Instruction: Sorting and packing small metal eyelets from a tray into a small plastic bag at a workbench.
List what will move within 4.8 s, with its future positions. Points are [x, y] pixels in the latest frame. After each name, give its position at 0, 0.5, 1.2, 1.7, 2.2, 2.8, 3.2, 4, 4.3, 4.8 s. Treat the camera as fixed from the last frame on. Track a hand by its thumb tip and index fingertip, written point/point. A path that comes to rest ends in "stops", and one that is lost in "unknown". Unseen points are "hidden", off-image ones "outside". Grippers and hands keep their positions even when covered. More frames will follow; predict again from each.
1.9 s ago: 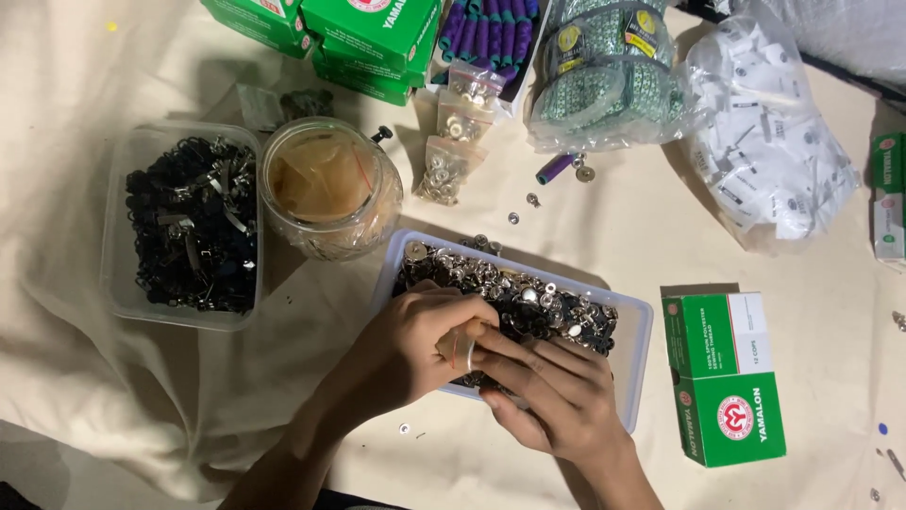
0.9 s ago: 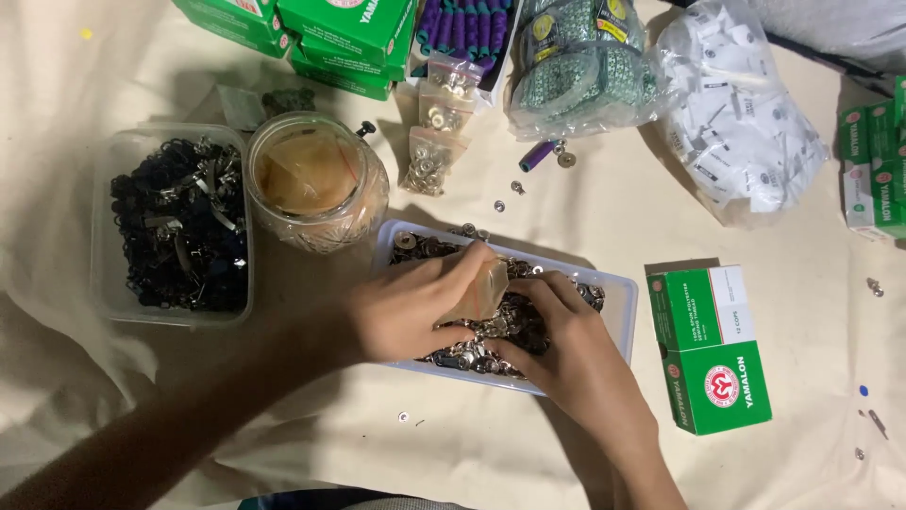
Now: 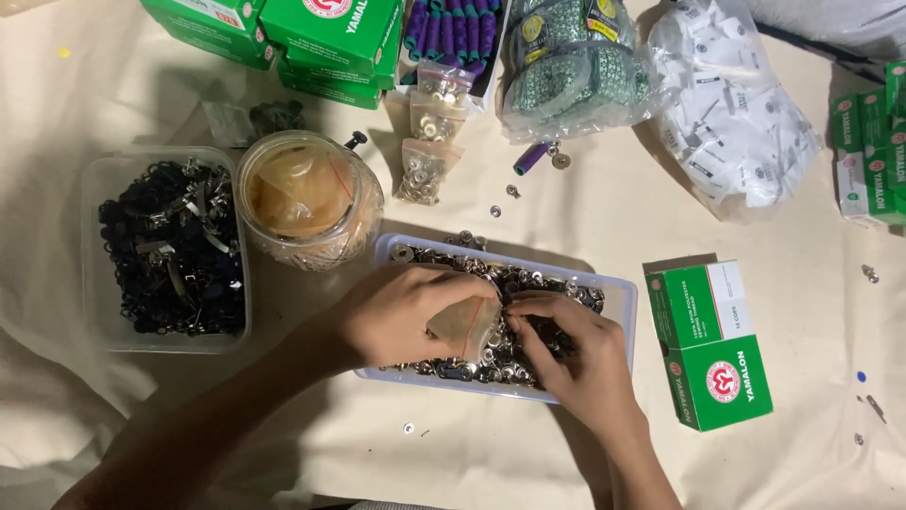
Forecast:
small clear zip bag: [466, 326] [464, 329] [452, 343] [448, 348] [451, 348] [445, 347] [443, 332] [431, 339] [430, 332] [459, 298]
small metal eyelet: hidden hidden [497, 344] [491, 345] [512, 326] [485, 337] [485, 326] [444, 347] hidden hidden
left hand: [469, 360]/[490, 301] [456, 340]/[489, 314] [482, 349]/[495, 333] [481, 354]/[490, 334] [468, 364]/[485, 328] [470, 325]/[464, 339] [480, 338]/[473, 325] [463, 355]/[460, 326] [450, 365]/[466, 314] [486, 335]/[482, 295]
right hand: [515, 326]/[511, 314] [518, 329]/[508, 327] [505, 347]/[501, 349] [504, 359]/[508, 350] [507, 328]/[506, 325] [485, 349]/[488, 334] [490, 338]/[488, 327] [456, 356]/[452, 350] [445, 348]/[448, 338] [502, 346]/[502, 328]

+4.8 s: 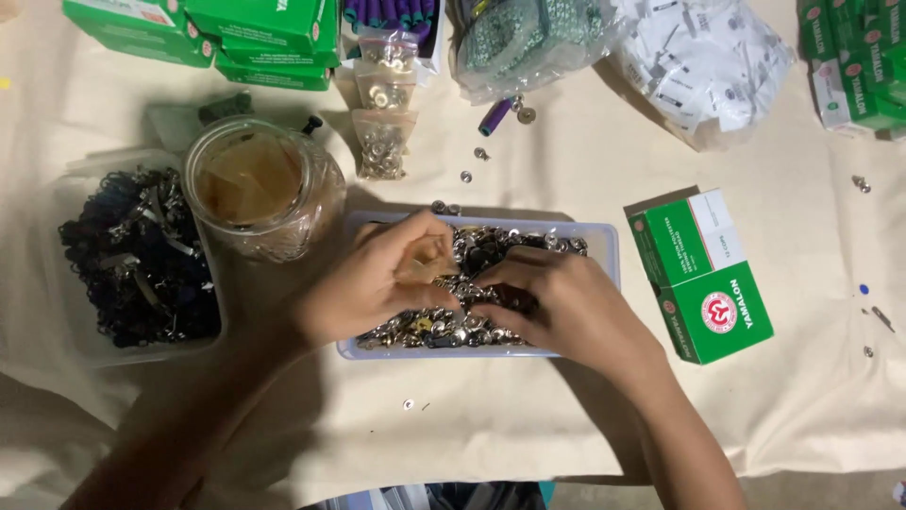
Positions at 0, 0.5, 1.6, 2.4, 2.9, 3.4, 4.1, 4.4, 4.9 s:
small clear zip bag: [428, 264] [459, 265] [443, 232] [447, 304] [445, 312] [448, 313] [426, 298] stops
left hand: [459, 297]/[451, 258] [480, 291]/[492, 237] [447, 255]/[468, 207] [437, 285]/[439, 294] [460, 301]/[452, 294] [447, 290]/[443, 299] [468, 286]/[480, 284] stops
right hand: [480, 305]/[478, 288] [506, 272]/[506, 261] [488, 291]/[495, 286] [484, 287]/[485, 281] [486, 291]/[488, 283] [487, 297]/[482, 279] [489, 291]/[484, 280] [492, 290]/[486, 286] [496, 289]/[495, 282]

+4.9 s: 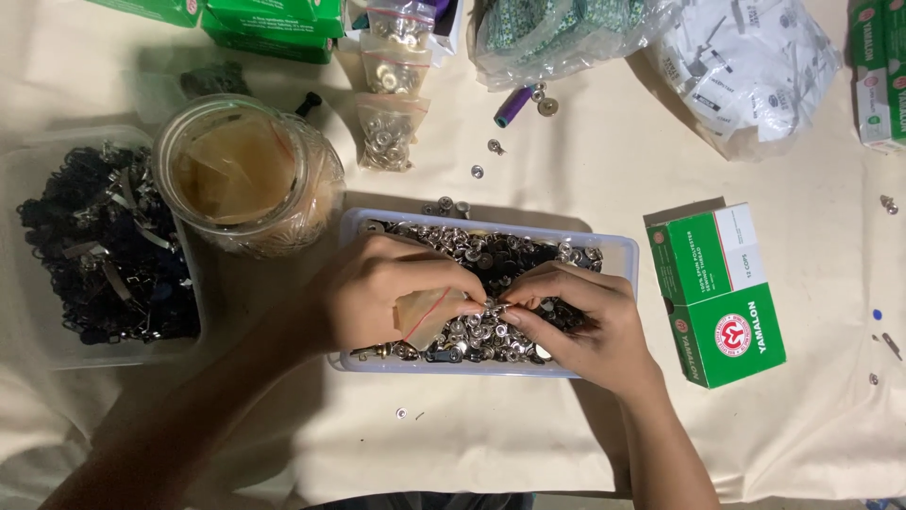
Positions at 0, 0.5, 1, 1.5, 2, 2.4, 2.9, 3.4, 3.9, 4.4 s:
small clear zip bag: [428, 315] [427, 322] [429, 323] [431, 315] [440, 321] [446, 317] [464, 307] [449, 254] [457, 273] [458, 290]
small metal eyelet: [494, 306] [493, 305] [486, 312] [492, 310] [466, 334] hidden hidden hidden hidden hidden
left hand: [474, 306]/[488, 305] [471, 311]/[482, 312] [475, 316]/[473, 314] [481, 332]/[477, 310] [481, 340]/[475, 299] [461, 327]/[464, 297] [478, 333]/[497, 272] [473, 285]/[466, 231] [444, 302]/[465, 250] [447, 315]/[476, 261]
right hand: [506, 308]/[505, 301] [500, 305]/[501, 297] [492, 321]/[490, 306] [508, 314]/[501, 308] [473, 346]/[479, 334] [472, 346]/[464, 319] [508, 315]/[509, 303] [491, 298]/[489, 276] [489, 301]/[484, 284] [499, 312]/[493, 299]

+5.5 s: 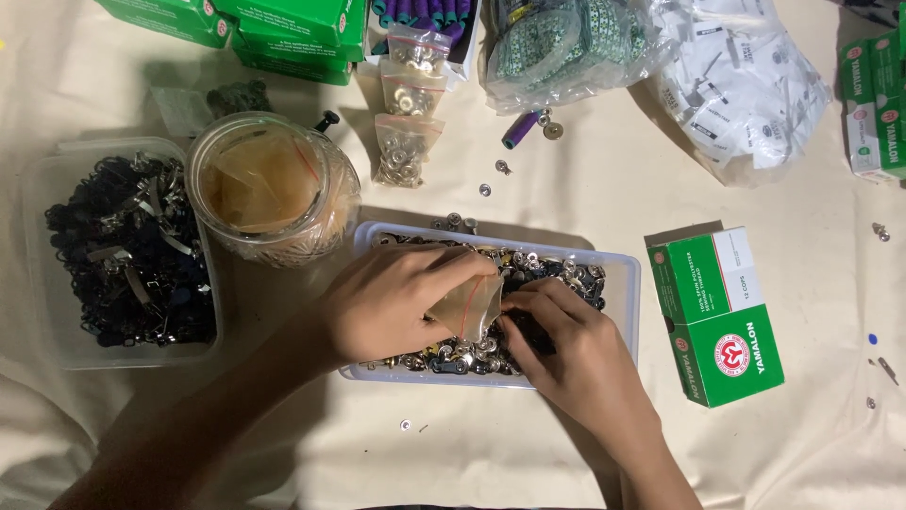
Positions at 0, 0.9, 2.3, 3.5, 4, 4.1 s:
small clear zip bag: [469, 306] [463, 311] [460, 289] [455, 313] [434, 318] [433, 317]
left hand: [454, 325]/[489, 275] [493, 347]/[489, 292] [487, 310]/[475, 263] [441, 299]/[474, 304] [479, 322]/[489, 308] [478, 324]/[491, 310]
right hand: [505, 325]/[501, 307] [531, 319]/[528, 321] [504, 323]/[502, 308] [495, 319]/[496, 296] [495, 334]/[489, 307] [496, 334]/[489, 307]

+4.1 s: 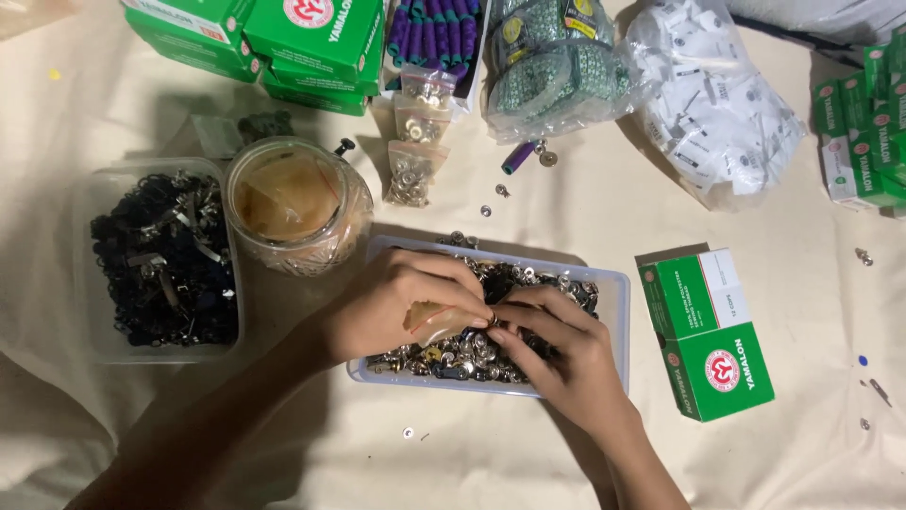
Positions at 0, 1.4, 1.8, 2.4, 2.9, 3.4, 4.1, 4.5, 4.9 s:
small clear zip bag: [437, 322] [451, 332] [450, 327] [449, 328] [419, 281] [430, 273] [458, 294] [453, 299] [444, 301]
left hand: [479, 329]/[490, 316] [450, 328]/[466, 321] [462, 331]/[463, 321] [487, 348]/[475, 310] [467, 303]/[445, 271] [460, 289]/[450, 260] [448, 295]/[470, 281] [433, 296]/[463, 300] [456, 297]/[476, 288]
right hand: [496, 338]/[489, 314] [474, 354]/[469, 339] [466, 359]/[469, 341] [467, 361]/[475, 327] [491, 322]/[489, 306] [475, 328]/[467, 298] [495, 302]/[480, 290] [496, 301]/[481, 283] [488, 299]/[481, 290]

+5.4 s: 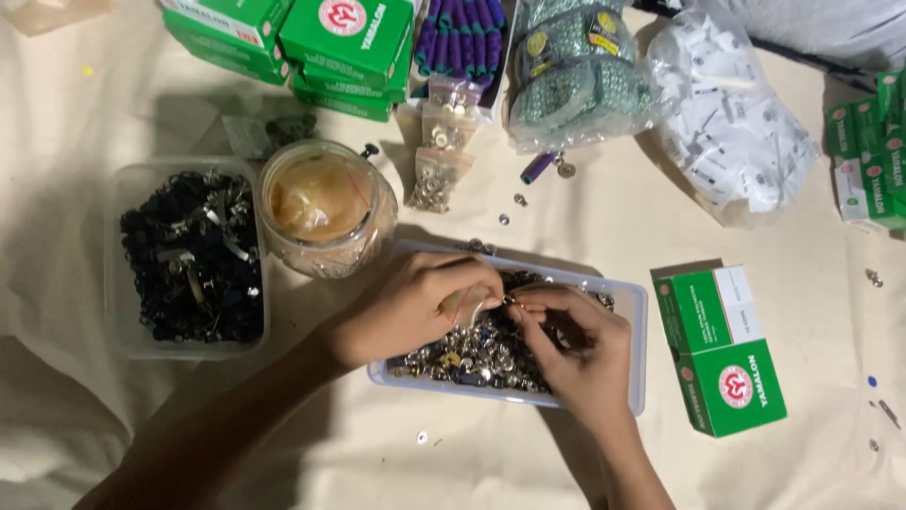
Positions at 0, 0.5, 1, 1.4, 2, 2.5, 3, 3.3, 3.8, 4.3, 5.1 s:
small clear zip bag: [466, 305] [467, 299] [472, 333] [468, 321] [448, 276] [469, 281] [432, 255] [431, 242] [445, 261] [465, 302] [465, 299]
small metal eyelet: [508, 300] [524, 309] [487, 329] hidden hidden hidden hidden hidden hidden hidden hidden
left hand: [480, 303]/[497, 294] [503, 319]/[508, 274] [487, 332]/[491, 316] [477, 331]/[489, 306] [483, 297]/[473, 276] [483, 305]/[493, 264] [443, 257]/[435, 236] [409, 236]/[464, 208] [471, 283]/[461, 240] [446, 298]/[479, 272] [457, 302]/[481, 289]
right hand: [513, 312]/[515, 303] [526, 317]/[534, 310] [499, 346]/[488, 328] [497, 378]/[481, 335] [503, 318]/[502, 293] [509, 316]/[510, 296] [519, 310]/[523, 301] [546, 306]/[543, 301] [506, 317]/[505, 303] [527, 308]/[532, 303] [521, 313]/[521, 306]

